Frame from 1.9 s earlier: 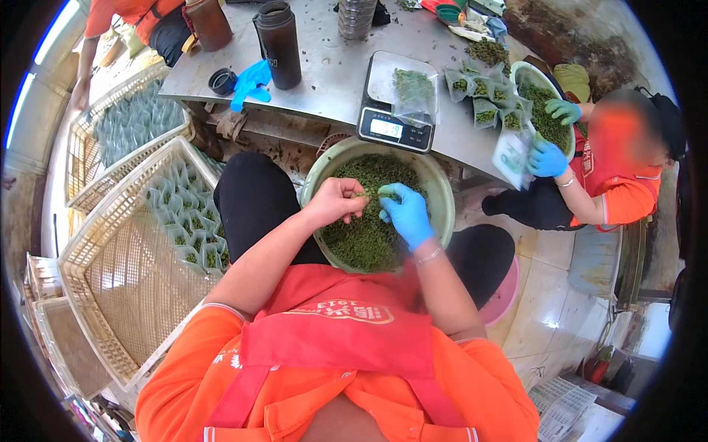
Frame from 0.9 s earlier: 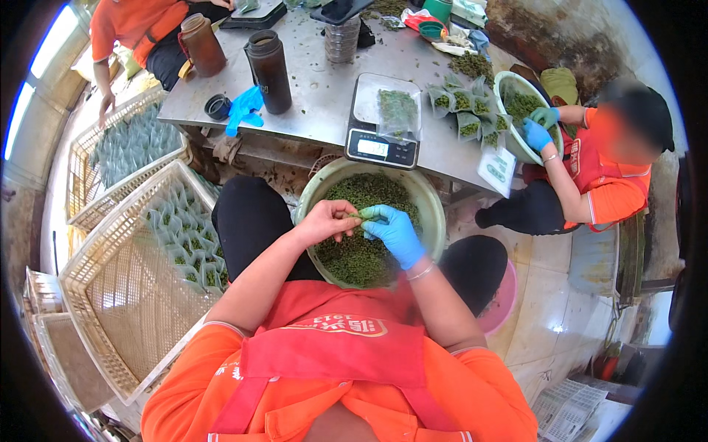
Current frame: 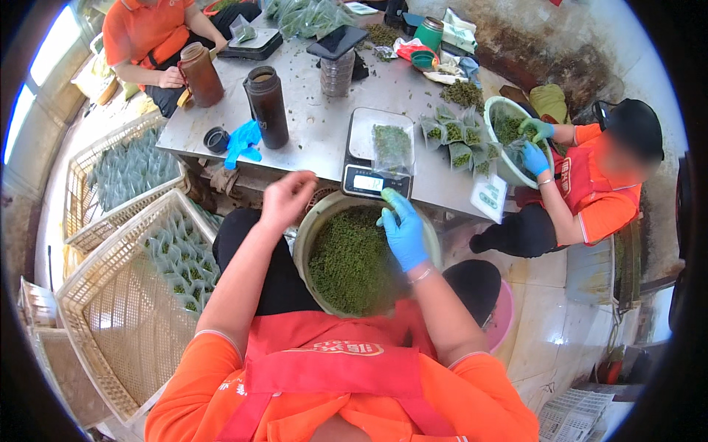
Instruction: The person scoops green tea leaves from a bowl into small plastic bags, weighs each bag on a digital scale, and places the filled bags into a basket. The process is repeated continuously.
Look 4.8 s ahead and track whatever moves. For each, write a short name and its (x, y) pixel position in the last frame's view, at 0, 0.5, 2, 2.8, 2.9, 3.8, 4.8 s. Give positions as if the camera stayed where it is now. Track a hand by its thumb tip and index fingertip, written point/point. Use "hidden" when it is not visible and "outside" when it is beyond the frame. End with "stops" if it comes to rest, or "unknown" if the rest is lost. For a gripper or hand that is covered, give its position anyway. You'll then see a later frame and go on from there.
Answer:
small clear plastic bag of green leaves: (392, 146) (366, 147) (318, 175) (138, 274) (153, 265) hidden hidden
small clear plastic bag of green leaves: hidden hidden (402, 111) (377, 142) stops
left hand: (312, 186)/(310, 177) (322, 184)/(314, 162) (307, 172)/(302, 165) (139, 271)/(135, 275) (160, 261)/(147, 268) (361, 266)/(361, 245) (354, 259)/(354, 252)
right hand: (384, 212)/(384, 194) (365, 164)/(361, 155) (413, 132)/(412, 117) (388, 224)/(382, 214) (387, 229)/(383, 219) (369, 254)/(370, 249) (356, 264)/(357, 235)

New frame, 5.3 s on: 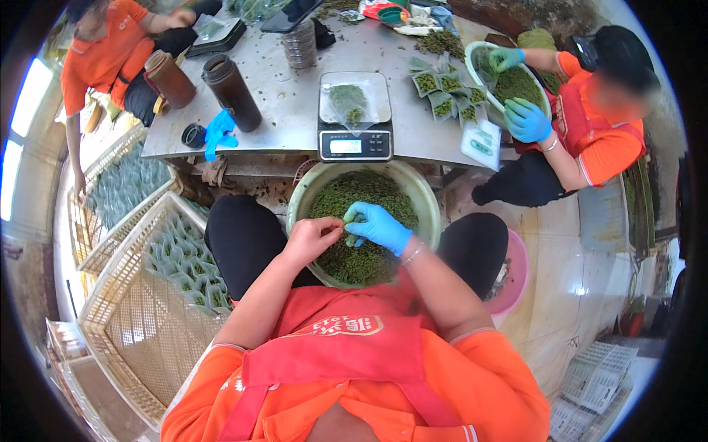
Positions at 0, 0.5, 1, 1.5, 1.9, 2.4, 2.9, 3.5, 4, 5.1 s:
pinch of green leaves: (346, 228) (345, 233) (372, 245) (363, 135) hidden hidden hidden hidden hidden hidden
left hand: (339, 231)/(339, 223) (334, 232)/(332, 231) (320, 247)/(316, 245) (326, 242)/(324, 236) (333, 238)/(333, 232) (327, 238)/(326, 235) (330, 218)/(333, 220) (333, 209)/(332, 210) (333, 213)/(329, 194) (330, 173)/(332, 160)
right hand: (344, 226)/(347, 224) (348, 227)/(347, 225) (370, 241)/(367, 240) (372, 134)/(358, 128) (341, 235)/(339, 228) (359, 223)/(356, 220) (345, 224)/(338, 210) (512, 218)/(513, 212) (483, 192)/(479, 173) (383, 165)/(380, 146)

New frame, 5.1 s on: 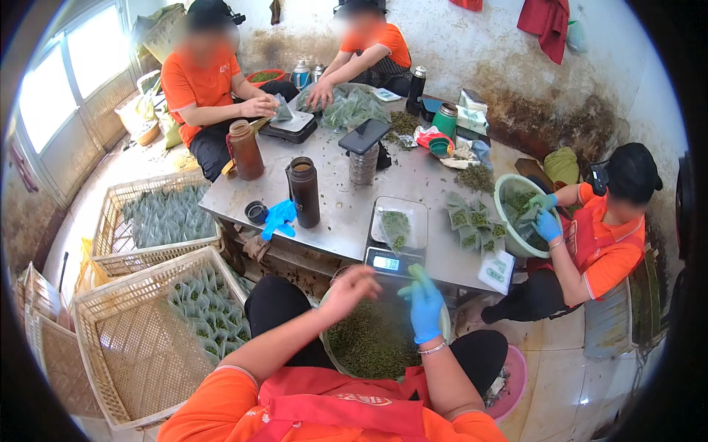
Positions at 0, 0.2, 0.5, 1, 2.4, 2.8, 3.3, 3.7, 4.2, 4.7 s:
small clear plastic bag of green leaves: (395, 228) (395, 228) (396, 220) (356, 253) (340, 249) (277, 250) (169, 332) (188, 317) hidden hidden
small clear plastic bag of green leaves: hidden hidden hidden hidden (448, 202) (401, 227) stops
left hand: (369, 281)/(372, 272) (324, 244)/(322, 236) (349, 257)/(342, 246) (350, 266)/(345, 239) (347, 254)/(332, 242) (266, 254)/(268, 247) (161, 328)/(166, 337) (195, 317)/(179, 320) (326, 320)/(330, 308) (370, 337)/(368, 333)
right hand: (415, 283)/(414, 268) (398, 268)/(403, 250) (392, 240)/(392, 230) (356, 269)/(352, 257) (460, 196)/(458, 187) (441, 255)/(442, 241) (399, 310)/(393, 301) (396, 327)/(397, 313) (379, 336)/(382, 333) (404, 272)/(406, 257)

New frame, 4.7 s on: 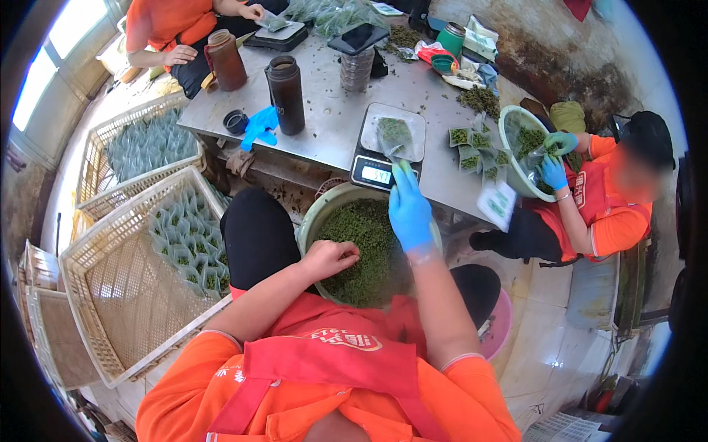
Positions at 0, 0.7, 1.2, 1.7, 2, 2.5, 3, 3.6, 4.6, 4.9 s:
pinch of green leaves: hidden hidden (393, 196) (378, 222) (372, 228) (370, 228) (384, 227) (397, 193) hidden hidden
left hand: (356, 259)/(354, 254) (355, 255)/(356, 250) (356, 234)/(358, 220) (356, 231)/(357, 217) (359, 235)/(359, 233) (362, 229)/(361, 228) (338, 215)/(337, 216) (358, 245)/(359, 245) (399, 342)/(405, 320) (409, 337)/(408, 319)
right hand: (395, 187)/(398, 170) (391, 170)/(397, 154) (389, 198)/(398, 182) (378, 226)/(378, 218) (375, 227)/(375, 224) (381, 227)/(380, 226) (383, 227)/(382, 226) (397, 201)/(392, 189) (424, 189)/(424, 181) (542, 276)/(545, 268)

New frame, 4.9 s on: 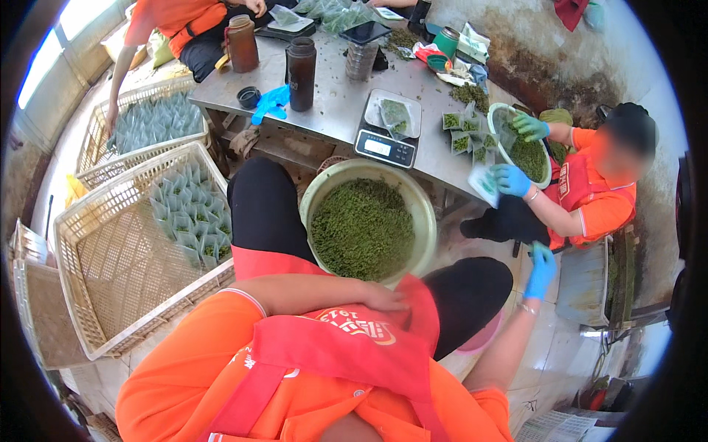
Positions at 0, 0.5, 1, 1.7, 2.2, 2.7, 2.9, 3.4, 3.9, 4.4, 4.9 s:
left hand: (406, 310)/(402, 295) (398, 296)/(395, 309) (361, 235)/(362, 231) (385, 180)/(385, 172) (380, 149)/(392, 138) (382, 152)/(390, 142) (384, 149)/(388, 141) (385, 150)/(390, 143) (388, 151)/(391, 146) (364, 154)/(373, 139) (335, 141)/(335, 132)
right hand: (530, 249)/(533, 241) (473, 206)/(474, 193) (391, 155)/(394, 132) (479, 209)/(478, 205) (442, 186)/(438, 186) (397, 142)/(385, 156) (395, 143)/(386, 150) (391, 148)/(385, 150) (394, 152)/(391, 153) (399, 176)/(396, 170) (391, 141)/(391, 129)

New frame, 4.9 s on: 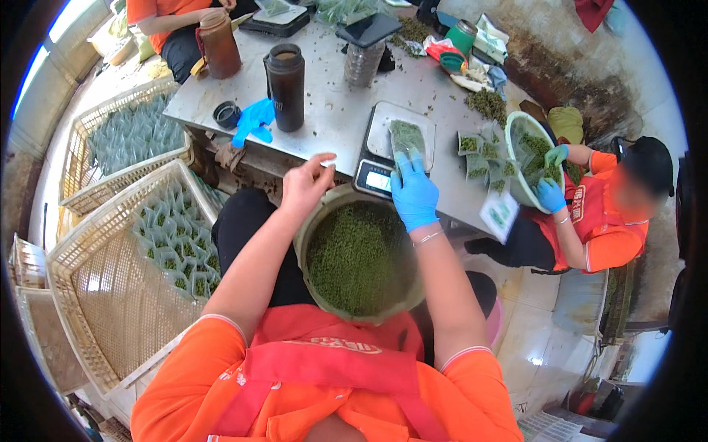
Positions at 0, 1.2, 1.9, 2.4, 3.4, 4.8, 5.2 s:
small clear plastic bag of green leaves: (406, 139) (354, 166) (328, 161) (135, 257) hidden hidden hidden
small clear plastic bag of green leaves: hidden hidden (466, 137) (399, 140) stops
pinch of green leaves: hidden hidden hidden hidden hidden (399, 204) (364, 241)
left hand: (332, 170)/(333, 158) (334, 186)/(340, 158) (324, 162)/(315, 151) (137, 260)/(139, 255) (290, 251)/(289, 242) (353, 249)/(357, 235) (361, 249)/(362, 242)
right hand: (399, 171)/(400, 155) (346, 197)/(339, 185) (465, 127)/(463, 124) (424, 194)/(420, 175) (359, 271)/(360, 268) (392, 210)/(393, 201) (366, 245)/(366, 237)

